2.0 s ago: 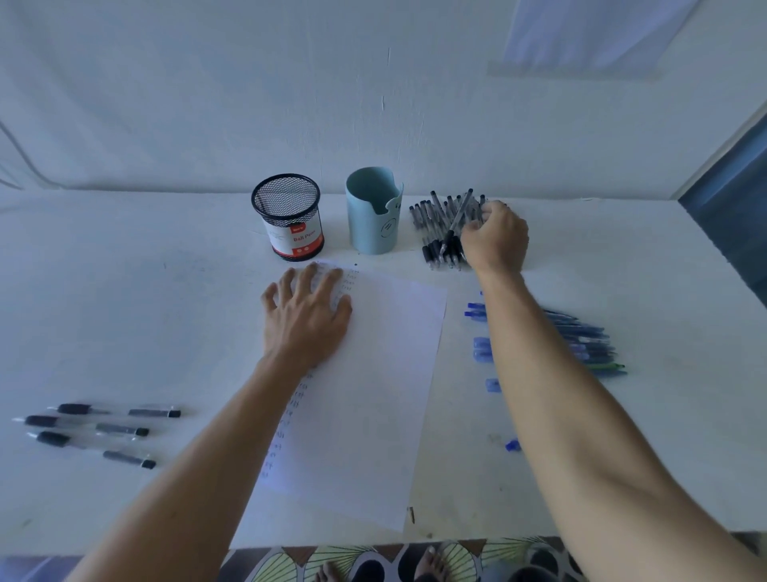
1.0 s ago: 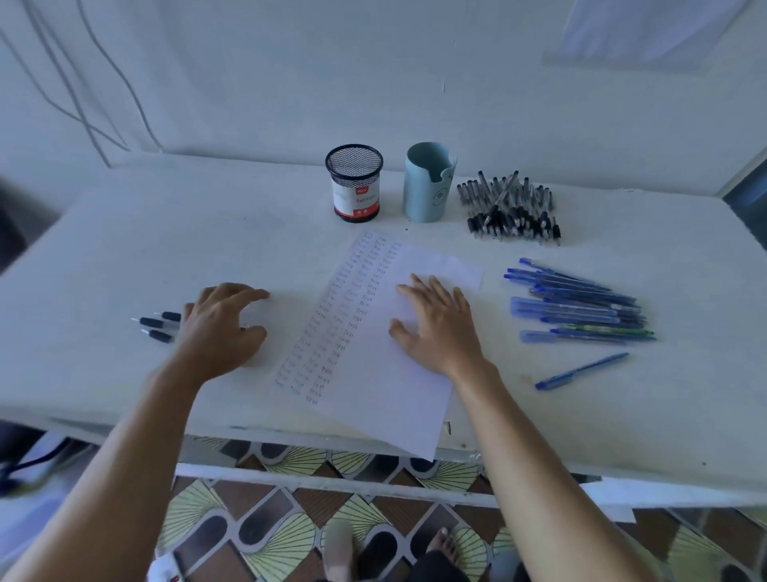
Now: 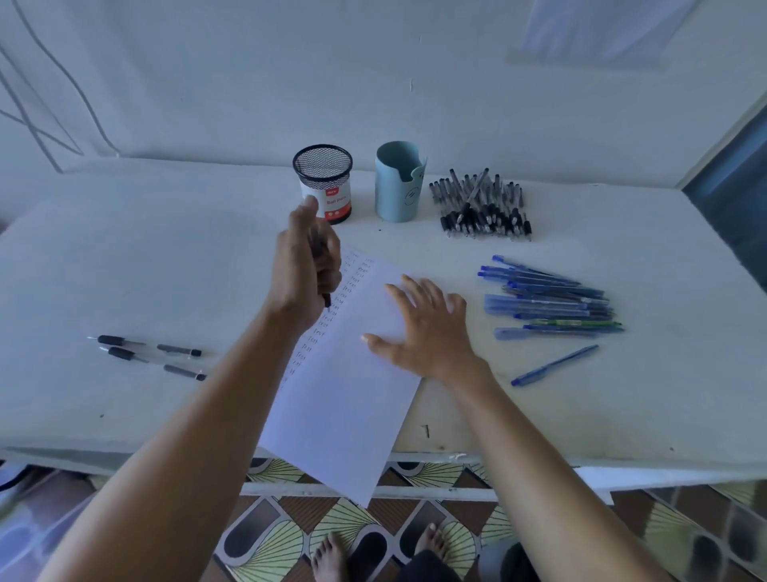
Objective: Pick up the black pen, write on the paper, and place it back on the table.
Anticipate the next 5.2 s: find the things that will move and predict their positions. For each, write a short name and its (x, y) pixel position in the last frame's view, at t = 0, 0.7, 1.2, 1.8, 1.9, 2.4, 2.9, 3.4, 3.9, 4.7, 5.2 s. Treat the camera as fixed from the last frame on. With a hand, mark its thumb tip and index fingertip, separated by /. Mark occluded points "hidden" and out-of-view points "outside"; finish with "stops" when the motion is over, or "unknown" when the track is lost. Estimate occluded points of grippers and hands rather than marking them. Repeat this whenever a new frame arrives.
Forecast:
black pen: (319, 254) (358, 207) (355, 218) (358, 219) (361, 220) (349, 207) (361, 206) (359, 225) (360, 221) (366, 221) (357, 214)
left hand: (312, 203)/(330, 254) (371, 189)/(385, 211) (371, 241)/(367, 237) (369, 241)/(358, 236) (372, 242)/(359, 238) (361, 186)/(376, 201) (360, 178)/(391, 206) (386, 231)/(379, 232) (371, 246)/(364, 238) (378, 246)/(369, 239) (356, 193)/(354, 199)
right hand: (366, 336)/(388, 286) (382, 307)/(397, 265) (392, 298)/(404, 265) (403, 293)/(406, 265) (403, 294)/(406, 265) (403, 295)/(406, 263) (405, 303)/(408, 262) stops

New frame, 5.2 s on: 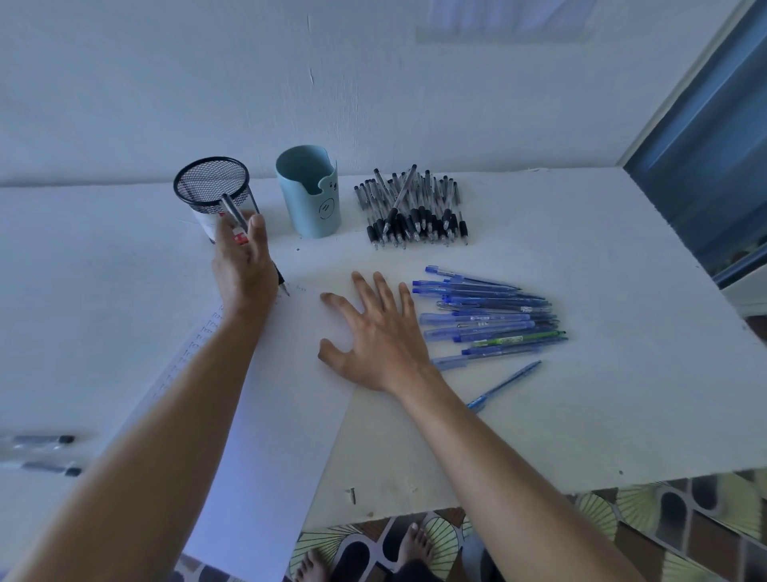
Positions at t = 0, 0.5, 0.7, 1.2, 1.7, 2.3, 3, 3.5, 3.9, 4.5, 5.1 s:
white sheet of paper: (254, 418) (254, 418) (254, 418) (254, 418) (254, 418) (291, 402) (265, 399) (265, 399) (265, 399) (265, 399) (254, 433)
black pen: (254, 244) (310, 291) (317, 295) (317, 295) (323, 277) (445, 207) (508, 228) stops
black pen: (20, 439) (20, 439) (20, 439) (20, 439) (20, 439) (20, 439) (20, 439) (20, 439) (24, 421) (98, 315) (196, 279)
left hand: (252, 216)/(255, 222) (323, 274)/(312, 272) (314, 270)/(303, 266) (279, 289)/(278, 258) (277, 288)/(278, 258) (283, 279)/(280, 258) (265, 281)/(267, 252) (141, 374)/(149, 374) (41, 439)/(56, 419) (72, 318)/(91, 304) (198, 252)/(212, 237)
right hand: (323, 340)/(327, 290) (329, 337)/(348, 288) (341, 328)/(348, 290) (304, 297)/(330, 288) (332, 289)/(328, 279) (428, 201)/(428, 196) (309, 309)/(321, 286) (274, 348)/(308, 299) (270, 351)/(300, 308) (276, 357)/(302, 313) (297, 339)/(316, 291)

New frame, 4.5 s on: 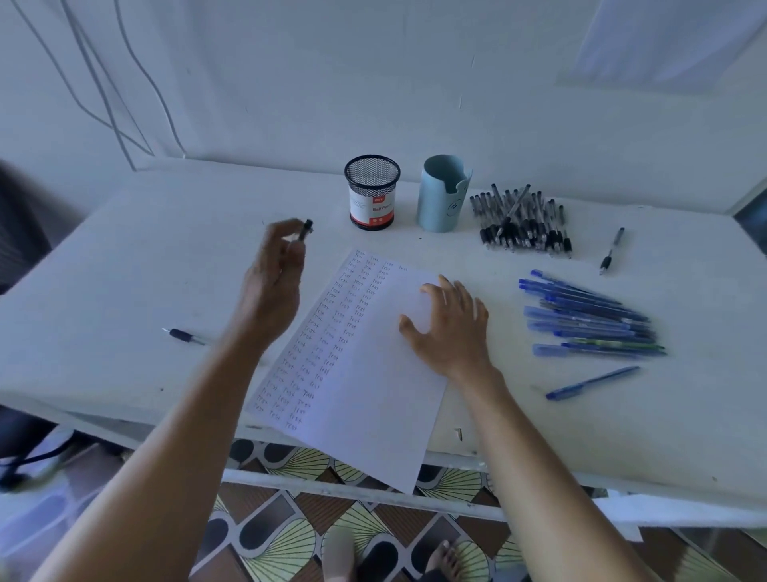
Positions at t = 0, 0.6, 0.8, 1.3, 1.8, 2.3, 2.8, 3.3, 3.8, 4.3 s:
white sheet of paper: (357, 366) (372, 374) stops
black pen: (291, 252) (347, 245) (368, 232) (364, 236) (371, 237) (372, 238) (376, 240) (369, 235) (392, 241) (435, 275)
left hand: (301, 242)/(307, 238) (364, 221)/(378, 211) (373, 205)/(401, 225) (388, 254)/(378, 253) (385, 257)/(381, 248) (386, 258)/(381, 252) (389, 259)/(385, 253) (391, 220)/(389, 226) (407, 222)/(404, 222) (460, 261)/(437, 260)
right hand: (404, 314)/(424, 287) (419, 306)/(436, 272) (418, 306)/(437, 271) (418, 308)/(435, 274) (417, 308)/(436, 273) (418, 308)/(435, 274) (418, 307)/(435, 274) (430, 310)/(443, 281) (446, 312)/(456, 283) (446, 311)/(462, 276)

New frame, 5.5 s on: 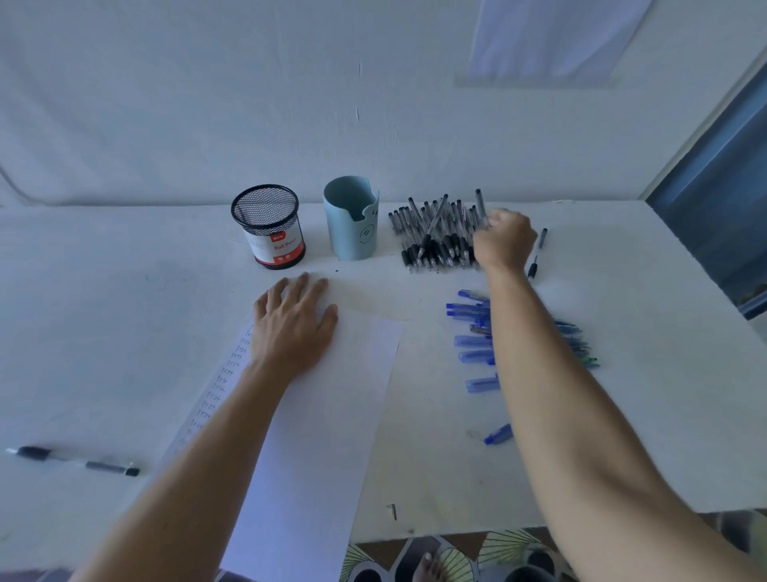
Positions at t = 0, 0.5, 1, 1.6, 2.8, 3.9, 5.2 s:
black pen: (73, 461) (73, 461) (73, 461) (72, 467) (239, 304) (272, 297) (254, 292)
left hand: (329, 305)/(321, 281) (329, 305)/(322, 280) (251, 293)/(259, 273) (106, 469)/(135, 432) (229, 268)/(288, 278) (292, 317)/(278, 315) (281, 282)/(275, 280)
right hand: (486, 240)/(485, 224) (468, 243)/(463, 236) (339, 361)/(349, 322) (341, 365)/(345, 324) stops

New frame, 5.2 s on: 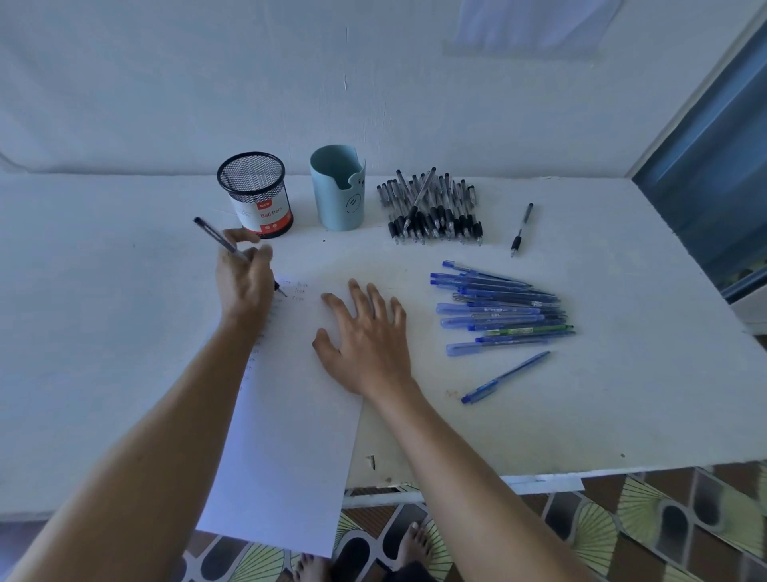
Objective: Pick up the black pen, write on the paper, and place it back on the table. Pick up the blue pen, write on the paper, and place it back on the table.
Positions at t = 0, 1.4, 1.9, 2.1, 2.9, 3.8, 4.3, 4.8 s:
black pen: (240, 256) (365, 281) (379, 258) (403, 228) (373, 226) stops
blue pen: (487, 275) (487, 275) (487, 275) (487, 275) hidden (457, 281) (364, 251) (324, 343)
left hand: (267, 248)/(261, 246) (315, 255)/(320, 242) (321, 267)/(315, 242) (323, 264)/(315, 241) (327, 260)/(318, 240) (285, 283)/(297, 265) (281, 300)/(278, 276) (277, 303)/(280, 288)
right hand: (323, 329)/(329, 292) (374, 300)/(382, 284) (379, 265)/(381, 275) (411, 218)/(407, 226) (437, 204)/(433, 207) (448, 265)/(444, 268) (344, 245)/(344, 238) (350, 287)/(347, 282)

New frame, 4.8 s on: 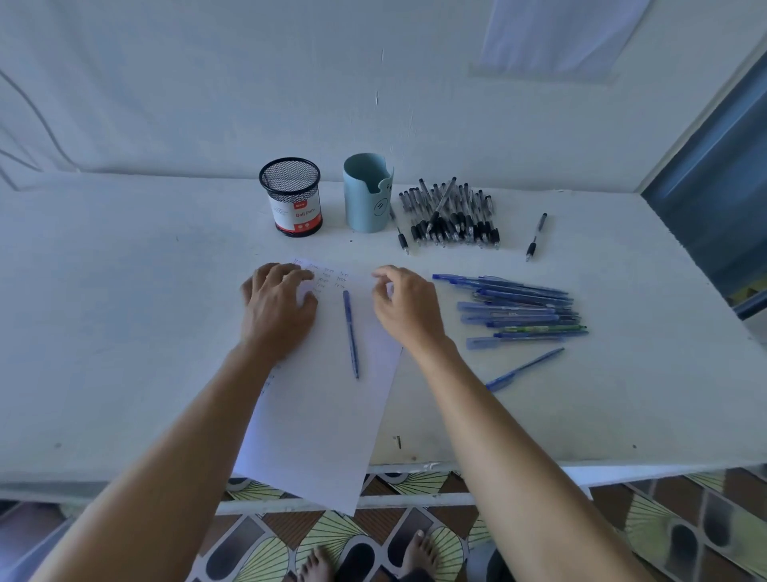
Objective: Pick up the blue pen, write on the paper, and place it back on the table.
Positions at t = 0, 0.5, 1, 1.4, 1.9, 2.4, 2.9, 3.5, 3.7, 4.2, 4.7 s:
blue pen: (351, 334) (356, 334) (312, 242) (303, 256) (296, 262) (296, 262) (298, 264) (279, 257) (279, 260) (209, 255) (213, 244)
left hand: (309, 295)/(311, 282) (367, 318)/(325, 330) (303, 236)/(317, 249) (334, 255)/(321, 250) (305, 274)/(297, 271) (305, 274)/(298, 270) (309, 274)/(300, 270) (299, 264)/(301, 252) (280, 226)/(281, 237) (212, 251)/(213, 251) (220, 252)/(210, 233)
right hand: (378, 282)/(374, 278) (380, 303)/(383, 273) (380, 304)/(384, 274) (379, 305)/(382, 275) (379, 305)/(383, 274) (379, 306)/(383, 275) (378, 305)/(382, 273) (373, 309)/(382, 272) stops

